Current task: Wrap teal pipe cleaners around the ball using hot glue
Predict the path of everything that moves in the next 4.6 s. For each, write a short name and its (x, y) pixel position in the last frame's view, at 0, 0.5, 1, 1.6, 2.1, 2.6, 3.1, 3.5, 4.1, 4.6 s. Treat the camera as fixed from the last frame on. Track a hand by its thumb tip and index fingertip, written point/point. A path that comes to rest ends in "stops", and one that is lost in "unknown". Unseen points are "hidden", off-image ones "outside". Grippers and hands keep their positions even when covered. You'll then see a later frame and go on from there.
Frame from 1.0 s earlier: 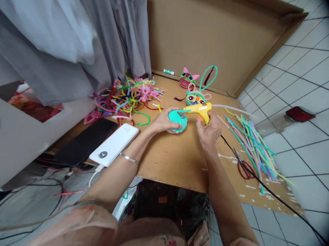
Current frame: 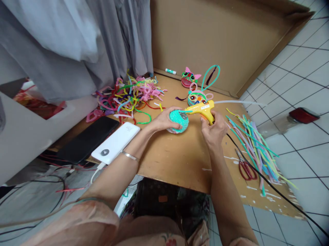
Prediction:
yellow hot glue gun: (204, 109) (205, 110) (204, 109) (205, 109) (204, 109) (204, 110) (204, 110) (203, 111) (203, 120) (210, 126)
right hand: (203, 118)/(208, 113) (203, 118)/(208, 113) (203, 119)/(208, 113) (204, 118)/(209, 113) (204, 119)/(209, 113) (204, 119)/(209, 113) (204, 120)/(208, 114) (201, 119)/(206, 116) (203, 123)/(207, 124) (193, 113)/(191, 106)

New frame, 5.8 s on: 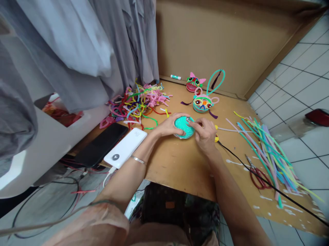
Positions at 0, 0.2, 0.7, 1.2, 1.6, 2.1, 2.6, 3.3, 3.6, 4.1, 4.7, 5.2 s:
left hand: (183, 134)/(189, 117) (184, 135)/(189, 118) (183, 134)/(189, 117) (182, 135)/(189, 118) (184, 125)/(188, 119) (183, 121)/(187, 119) (181, 121)/(187, 120) (181, 122)/(187, 119) (181, 122)/(187, 119) (181, 126)/(187, 119) (183, 119)/(186, 119) (182, 121)/(186, 118)

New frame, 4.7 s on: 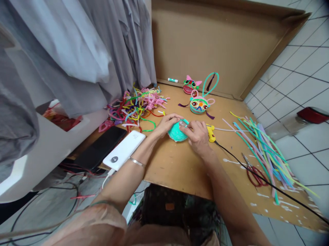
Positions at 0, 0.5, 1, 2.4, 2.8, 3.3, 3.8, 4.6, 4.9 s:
yellow hot glue gun: (210, 132) (210, 132) (210, 132) (210, 132) (210, 132) (210, 132) (210, 132) (210, 121) (210, 115)
left hand: (179, 120)/(183, 120) (178, 122)/(183, 120) (179, 122)/(179, 120) (186, 139)/(188, 120) (185, 137)/(187, 119) (185, 137)/(188, 119) (183, 133)/(183, 116) (185, 130)/(182, 114) (185, 131)/(184, 116)
right hand: (188, 128)/(179, 128) (187, 127)/(180, 128) (188, 128)/(180, 128) (191, 126)/(184, 124) (191, 125)/(186, 124) (192, 124)/(188, 123) (195, 120)/(190, 121) (209, 125)/(213, 126) (208, 122)/(213, 118)

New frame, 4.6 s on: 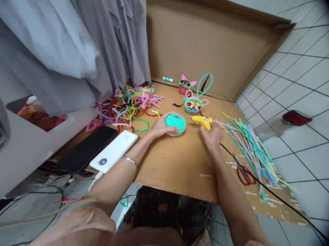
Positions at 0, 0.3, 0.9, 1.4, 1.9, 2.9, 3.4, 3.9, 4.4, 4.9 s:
ball wrapped in teal pipe cleaners: (175, 124) (176, 126) (177, 131) (177, 133) stops
left hand: (178, 130)/(176, 114) (178, 132)/(178, 116) (178, 136)/(181, 120) (176, 138)/(181, 122) (176, 139)/(182, 124) (175, 139)/(182, 124) stops
right hand: (202, 126)/(207, 126) (201, 123)/(207, 119) (200, 124)/(205, 120) (200, 124)/(204, 119) (200, 124)/(204, 121) stops

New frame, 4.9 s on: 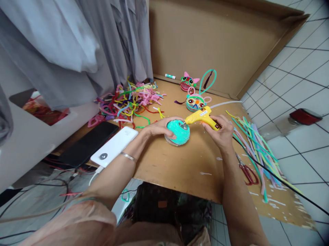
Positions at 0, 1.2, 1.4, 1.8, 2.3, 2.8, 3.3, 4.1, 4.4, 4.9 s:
ball wrapped in teal pipe cleaners: (178, 132) (176, 125) stops
yellow hot glue gun: (204, 115) (201, 125) (205, 129) stops
left hand: (174, 138)/(183, 123) (176, 132)/(180, 116) (176, 133)/(180, 116) (175, 133)/(181, 117) (174, 134)/(182, 118) (174, 135)/(183, 119) (173, 135)/(183, 118) (177, 122)/(184, 118) stops
right hand: (202, 123)/(206, 120) (199, 123)/(202, 122) (187, 119)/(186, 119) (185, 119)/(180, 120) (185, 122)/(178, 123) (183, 124)/(178, 126) (182, 125)/(176, 127) (181, 125)/(176, 127) (181, 125)/(176, 127) (190, 119)/(189, 122)

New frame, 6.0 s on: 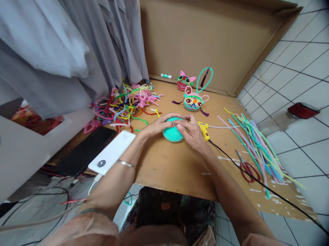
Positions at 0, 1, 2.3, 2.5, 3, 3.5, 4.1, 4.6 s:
left hand: (174, 126)/(181, 118) (173, 123)/(176, 120) (174, 124)/(174, 122) (174, 123)/(174, 122) (174, 124)/(174, 123) (174, 124)/(174, 122) (177, 128)/(178, 122) (182, 138)/(181, 121)
right hand: (178, 125)/(173, 123) (185, 120)/(179, 119) (179, 126)/(178, 123) (177, 127)/(179, 123) (178, 126)/(179, 124) (177, 127)/(179, 123) (180, 125)/(181, 122) (182, 124)/(183, 121)

